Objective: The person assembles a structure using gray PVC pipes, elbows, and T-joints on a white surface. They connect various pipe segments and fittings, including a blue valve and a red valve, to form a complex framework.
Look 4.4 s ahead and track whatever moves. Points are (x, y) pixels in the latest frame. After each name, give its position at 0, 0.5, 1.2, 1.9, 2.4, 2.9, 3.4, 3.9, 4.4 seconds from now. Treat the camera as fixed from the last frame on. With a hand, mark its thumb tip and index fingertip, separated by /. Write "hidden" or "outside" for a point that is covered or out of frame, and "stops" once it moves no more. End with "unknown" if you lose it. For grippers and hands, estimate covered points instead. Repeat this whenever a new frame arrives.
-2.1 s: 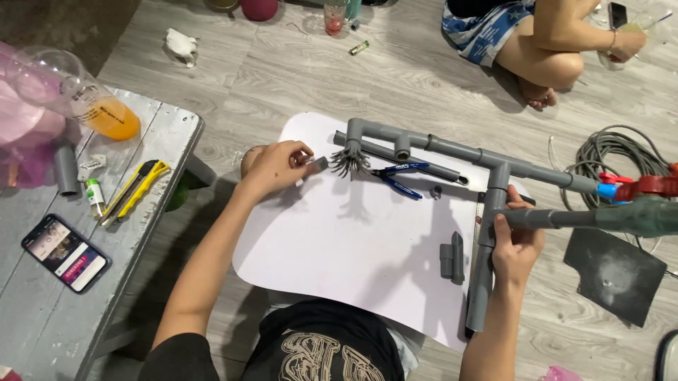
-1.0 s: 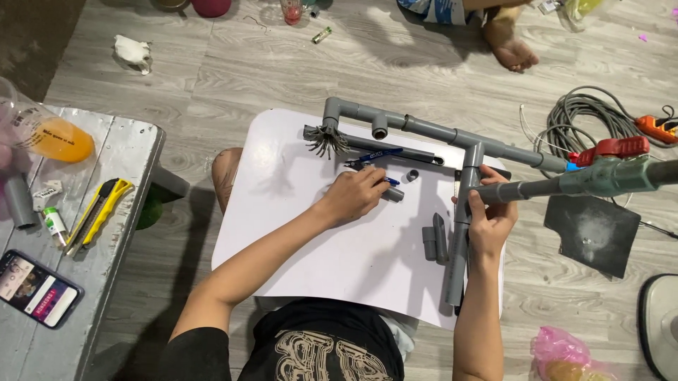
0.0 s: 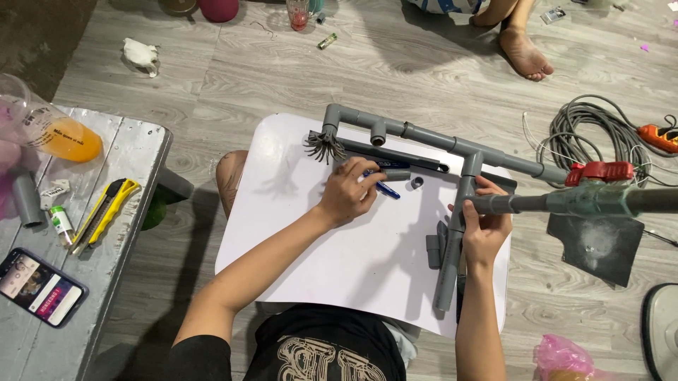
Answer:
gray PVC pipe framework with valves: (471, 166) (455, 168) (450, 171) (461, 169) (458, 171) (435, 174) (441, 179) (439, 183) (460, 180)
left hand: (372, 180)/(384, 177) (363, 164)/(336, 121) (355, 159)/(349, 140) (355, 137)/(346, 130) (342, 135)/(342, 123) (336, 146)/(375, 136) (345, 170)/(379, 152) (347, 167)/(375, 156) (363, 161)/(373, 151)
right hand: (468, 197)/(477, 193) (454, 204)/(465, 196) (451, 205)/(465, 195) (461, 204)/(471, 199) (459, 204)/(469, 199) (430, 216)/(474, 182) (425, 217)/(452, 182) (421, 217)/(447, 184) (447, 206)/(462, 196)

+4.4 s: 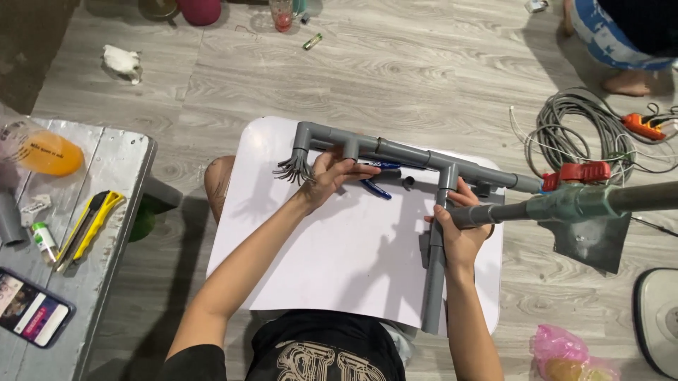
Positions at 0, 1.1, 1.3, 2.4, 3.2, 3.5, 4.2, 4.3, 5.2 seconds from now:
gray PVC pipe framework with valves: (448, 178) (449, 176) (450, 176) (449, 176) (461, 159) (477, 160) (509, 169) (506, 170) (489, 168)
short gray pipe segment: (388, 175) (388, 175) (388, 175) (388, 175) (388, 175) (384, 171) (382, 175) (382, 177) (374, 178)
left hand: (350, 162)/(361, 152) (349, 155)/(356, 158) (348, 160)/(355, 142) (357, 163)/(353, 129) (378, 184)/(388, 177) (368, 172)/(368, 175) (374, 189)/(377, 183) (374, 187)/(379, 179) (381, 186)/(388, 175)
right hand: (436, 204)/(450, 193) (436, 202)/(442, 207) (438, 202)/(444, 209) (439, 203)/(445, 208) (449, 183)/(453, 188) (461, 180)/(466, 183) (491, 191)/(496, 200) (489, 191)/(494, 199) (473, 190)/(480, 194)

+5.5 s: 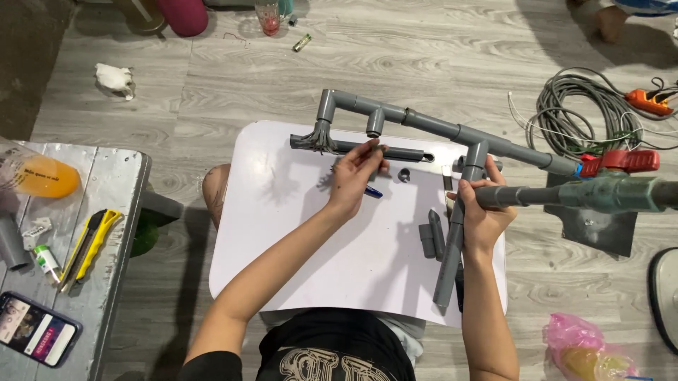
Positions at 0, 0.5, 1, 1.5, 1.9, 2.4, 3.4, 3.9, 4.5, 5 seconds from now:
gray PVC pipe framework with valves: (476, 155) (483, 154) (481, 157) (475, 157) (472, 158) (473, 158) (471, 157) (474, 158) (528, 158) (534, 157)
short gray pipe segment: (371, 155) (372, 142) (372, 136) (370, 137) (367, 137) (366, 138) (365, 138) (369, 139) (427, 126) (429, 126)
pointed gray pipe piece: (436, 233) (436, 233) (436, 233) (436, 233) (436, 233) (436, 233) (436, 233) (436, 233) (436, 233) (459, 248)
short gray stepped pipe coupling: (426, 240) (426, 240) (426, 240) (426, 240) (426, 240) (426, 240) (426, 240) (426, 240) (426, 240) (442, 249)
left hand: (379, 152)/(379, 141) (374, 136)/(373, 130) (375, 130)/(375, 120) (370, 125)/(381, 132) (367, 125)/(379, 135) (365, 125)/(377, 140) (364, 118)/(372, 140) (370, 120)/(377, 138) (403, 193)/(405, 193) (420, 256)/(447, 246)
right hand: (465, 178)/(471, 186) (463, 178)/(471, 184) (461, 180)/(468, 186) (457, 181)/(464, 188) (451, 184)/(459, 191) (451, 185)/(458, 189) (450, 184)/(456, 189) (457, 184)/(465, 186) (519, 176)/(522, 177) (520, 176)/(521, 185)

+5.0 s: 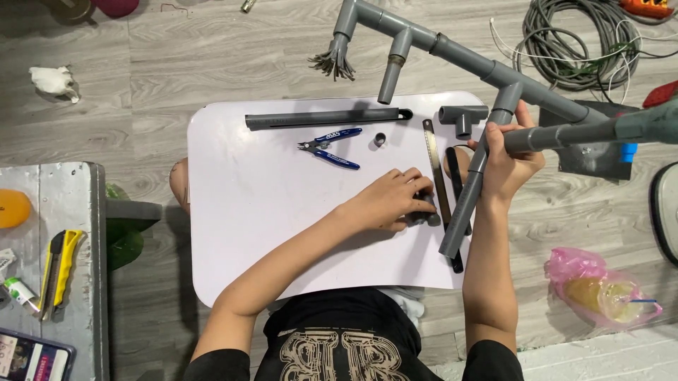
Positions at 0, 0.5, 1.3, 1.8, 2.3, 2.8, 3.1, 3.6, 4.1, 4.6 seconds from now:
gray PVC pipe framework with valves: (507, 98) (504, 100) (521, 104) (516, 102) (481, 107) (485, 110) (480, 108) (473, 111) (466, 113) (463, 114)
short gray pipe segment: (390, 81) (386, 87) (403, 68) (400, 67) (367, 96) (373, 92) (367, 94) (360, 99) (354, 101) (351, 101)
gray PVC T-joint: (463, 117) (463, 117) (448, 120) (431, 147) (324, 149) (338, 151) (342, 149) (347, 138) (341, 140) (338, 140)
pointed gray pipe piece: (430, 212) (420, 212) (361, 205) stops
short gray stepped pipe coupling: (416, 215) (404, 216) (355, 231) stops
left hand: (401, 222)/(427, 208) (401, 217)/(426, 200) (432, 153)/(450, 130) (440, 159)/(442, 127) (347, 142)/(343, 121) (347, 114)/(365, 115) (348, 113)/(366, 114) (349, 99)/(362, 95) (341, 92)/(364, 108) (342, 94)/(361, 109)
right hand: (495, 122)/(497, 132) (491, 126)/(495, 134) (496, 120)/(535, 109) (494, 120)/(530, 108) (470, 130)/(483, 123) (469, 133)/(478, 136) (466, 133)/(473, 137) (456, 137)/(463, 146) (449, 139)/(456, 148) (447, 140)/(454, 149)

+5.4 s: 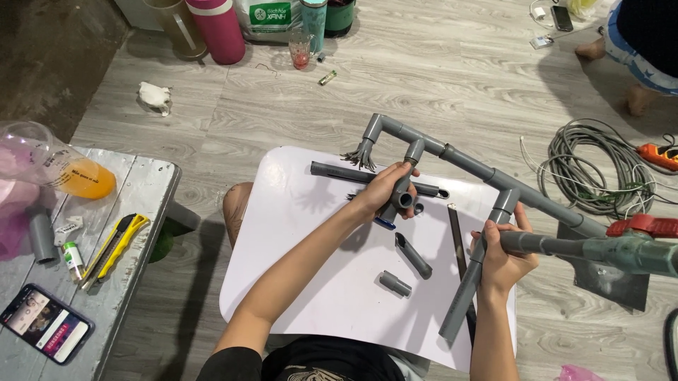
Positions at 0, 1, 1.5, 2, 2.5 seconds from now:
gray PVC pipe framework with valves: (505, 201) (501, 201) (503, 201) (512, 201) (531, 204)
short gray pipe segment: (408, 169) (405, 167) (405, 168) (414, 166) (431, 163)
gray PVC T-joint: (398, 200) (396, 199) (396, 198) (402, 194) (418, 190)
left hand: (406, 163)/(415, 173) (403, 157)/(407, 176) (401, 156)/(406, 176) (386, 159)/(398, 167) (400, 291)/(408, 273)
right hand: (491, 221)/(493, 231) (488, 220)/(491, 229) (488, 221)/(491, 229) (499, 221)/(501, 227) (514, 221)/(517, 229)

